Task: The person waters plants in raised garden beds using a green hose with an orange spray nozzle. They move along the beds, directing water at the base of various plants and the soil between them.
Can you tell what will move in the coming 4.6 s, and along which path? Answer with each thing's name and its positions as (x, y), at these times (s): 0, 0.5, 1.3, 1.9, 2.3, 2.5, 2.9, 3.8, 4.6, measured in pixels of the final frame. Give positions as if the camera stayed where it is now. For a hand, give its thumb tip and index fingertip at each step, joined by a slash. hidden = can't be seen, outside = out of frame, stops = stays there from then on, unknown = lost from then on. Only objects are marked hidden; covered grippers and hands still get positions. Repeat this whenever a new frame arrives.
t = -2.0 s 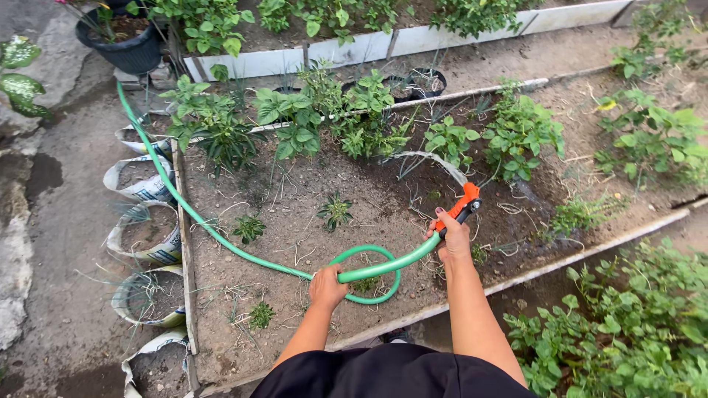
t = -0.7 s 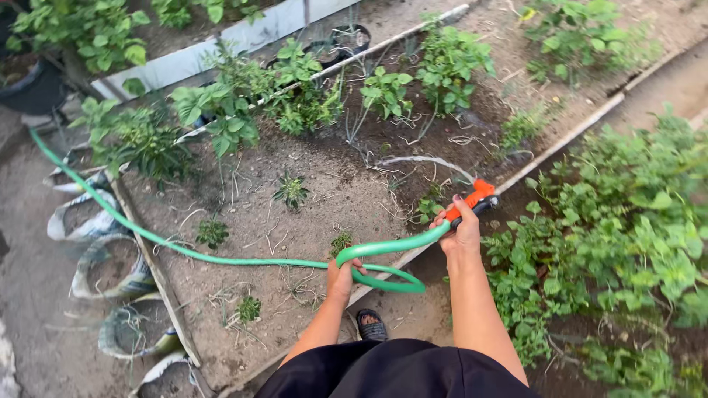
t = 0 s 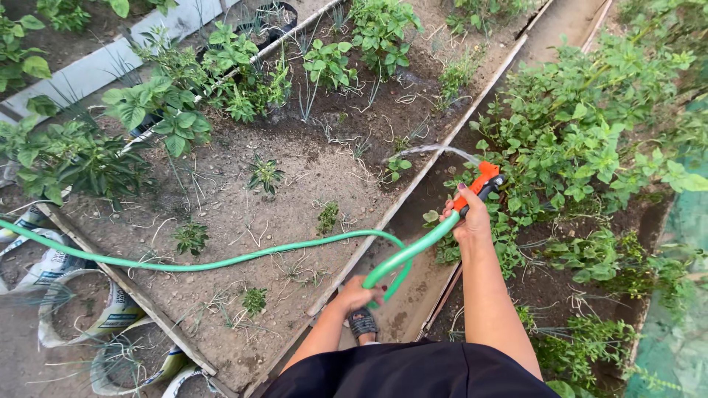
green hose with orange spray nozzle: (451, 219) (435, 247) (420, 248) (392, 239) (367, 219) (361, 199) (358, 174) (380, 208) (375, 208)
left hand: (383, 293)/(384, 292) (423, 267)/(415, 284) (421, 259)/(418, 282) (396, 252)/(389, 261) (371, 227)/(370, 229) (365, 206)/(364, 209) (364, 180)/(360, 187) (382, 216)/(381, 231) (380, 215)/(376, 224)
right hand: (462, 186)/(460, 198) (436, 218)/(435, 227) (426, 235)/(419, 243) (394, 236)/(390, 226) (368, 214)/(363, 204) (362, 193)/(356, 183) (358, 167)/(350, 158) (380, 203)/(379, 203) (375, 200)/(372, 195)

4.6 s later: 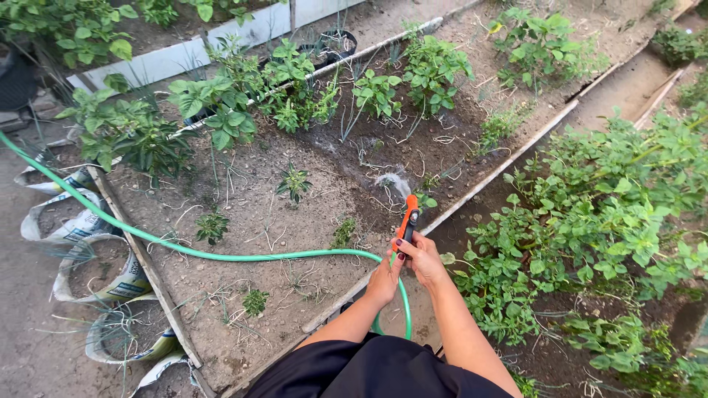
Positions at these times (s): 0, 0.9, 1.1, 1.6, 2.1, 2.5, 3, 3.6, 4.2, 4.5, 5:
green hose with orange spray nozzle: (396, 248) (406, 229) (408, 239) (436, 281) (429, 286) (404, 284) (358, 263) (303, 250) (331, 272) (359, 283) (379, 293)
left hand: (400, 256)/(393, 262) (406, 238)/(404, 246) (409, 246)/(404, 247) (401, 327)/(396, 319) (339, 344)/(332, 334) (306, 322)/(285, 334) (217, 265)/(183, 268) (116, 260)/(109, 259) (179, 283)/(173, 281) (221, 280)/(219, 274) (278, 298)/(280, 286)
right hand: (399, 240)/(396, 234) (406, 224)/(405, 221) (409, 233)/(408, 231) (446, 262)/(444, 254) (441, 265)/(435, 262) (416, 260)/(406, 261) (383, 238)/(368, 239) (338, 228)/(326, 224) (360, 256)/(352, 247) (388, 270)/(379, 263) (406, 282)/(398, 275)

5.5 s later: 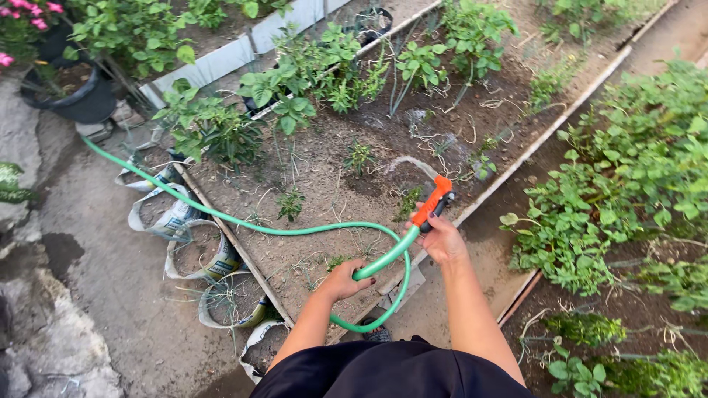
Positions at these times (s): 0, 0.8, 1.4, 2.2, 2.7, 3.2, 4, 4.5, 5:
green hose with orange spray nozzle: (413, 232) (357, 207) (357, 161) (360, 126) (358, 127) (358, 126) (360, 127) (360, 130) (351, 134)
left hand: (374, 284)/(367, 274) (357, 226)/(355, 230) (361, 162)/(355, 164) (365, 128)/(359, 134) (363, 128)/(360, 139) (363, 127)/(361, 140) (364, 127)/(360, 136) (364, 129)/(359, 137) (355, 134)/(349, 141)
right hand: (431, 216)/(420, 206) (362, 193)/(359, 176) (357, 152)/(353, 138) (361, 116)/(354, 108) (359, 117)/(352, 110) (359, 116)/(352, 109) (360, 118)/(353, 110) (360, 119)/(354, 111) (350, 125)/(341, 117)

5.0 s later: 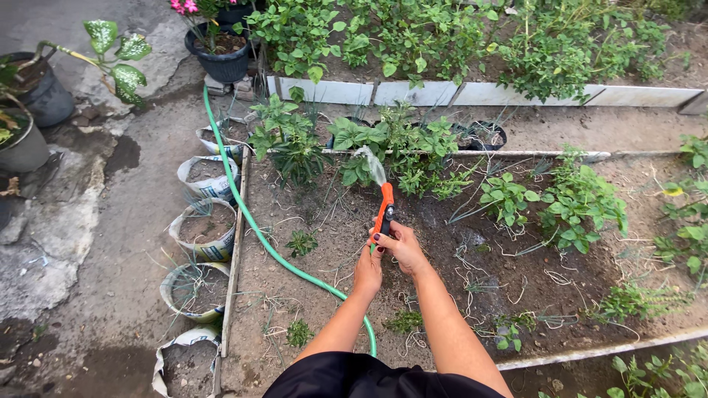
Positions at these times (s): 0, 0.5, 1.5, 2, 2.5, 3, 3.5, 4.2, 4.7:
green hose with orange spray nozzle: (375, 241) (366, 243) (389, 255) (400, 255) (412, 251) (416, 257) (386, 260) (369, 271) (371, 273)
left hand: (378, 243)/(373, 242) (371, 245)/(366, 243) (393, 256)/(390, 256) (404, 258)/(398, 253) (418, 255)/(414, 248) (420, 260)/(416, 255) (386, 267)/(391, 285) (364, 275)/(376, 297) (371, 284)/(374, 301)
right hand: (377, 237)/(375, 221) (368, 238)/(365, 223) (392, 246)/(392, 235) (398, 245)/(401, 236) (414, 240)/(418, 234) (416, 244)/(418, 239) (383, 242)/(382, 241) (361, 255)/(362, 254) (365, 255)/(368, 254)

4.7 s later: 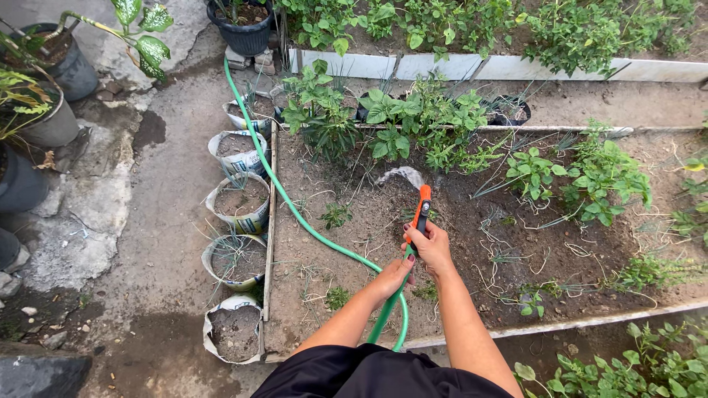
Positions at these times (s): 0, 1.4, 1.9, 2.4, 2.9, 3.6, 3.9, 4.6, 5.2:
green hose with orange spray nozzle: (412, 247) (439, 281) (456, 298) (458, 306) (428, 324) (355, 362) (368, 354) (393, 373) (369, 379)
left hand: (411, 257)/(411, 274) (337, 352)/(335, 338) (300, 342)/(300, 328) (214, 290)/(188, 299) (151, 243)/(141, 231) (256, 302)/(272, 293) (279, 307)/(296, 300) (315, 312)/(332, 306) (305, 310)/(321, 310)
right hand: (407, 228)/(409, 228) (448, 252)/(446, 253) (473, 269)/(465, 270) (486, 278)/(469, 276) (469, 294)/(457, 290) (374, 333)/(385, 327) (381, 329)/(392, 322) (408, 343)/(415, 344) (390, 350)/(398, 352)

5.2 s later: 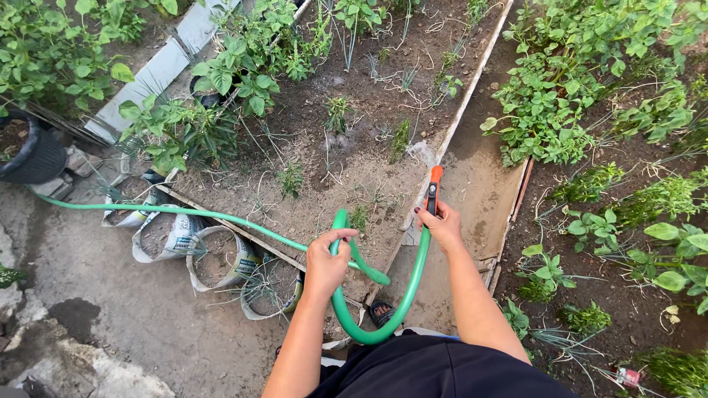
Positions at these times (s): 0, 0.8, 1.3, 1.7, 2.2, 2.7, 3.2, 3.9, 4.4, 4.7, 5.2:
green hose with orange spray nozzle: (426, 233) (437, 236) (438, 237) (435, 231) (416, 224) (377, 220) (350, 211) (373, 223) (386, 254) (391, 258) (403, 254)
left hand: (344, 243)/(353, 232) (354, 249)/(363, 240) (354, 247)/(364, 237) (357, 246)/(365, 236) (341, 250)/(348, 241) (303, 264)/(311, 255) (281, 267)/(287, 256) (305, 259)/(312, 247) (317, 275)/(328, 269) (321, 278)/(332, 272) (328, 285)/(340, 280)
right hand: (418, 210)/(423, 206) (428, 213)/(434, 209) (430, 216)/(434, 213) (425, 210)/(429, 208) (406, 204)/(409, 201) (368, 198)/(370, 193) (341, 193)/(342, 185) (370, 201)/(373, 194) (390, 230)/(394, 224) (396, 234)/(401, 226) (406, 226)/(412, 221)

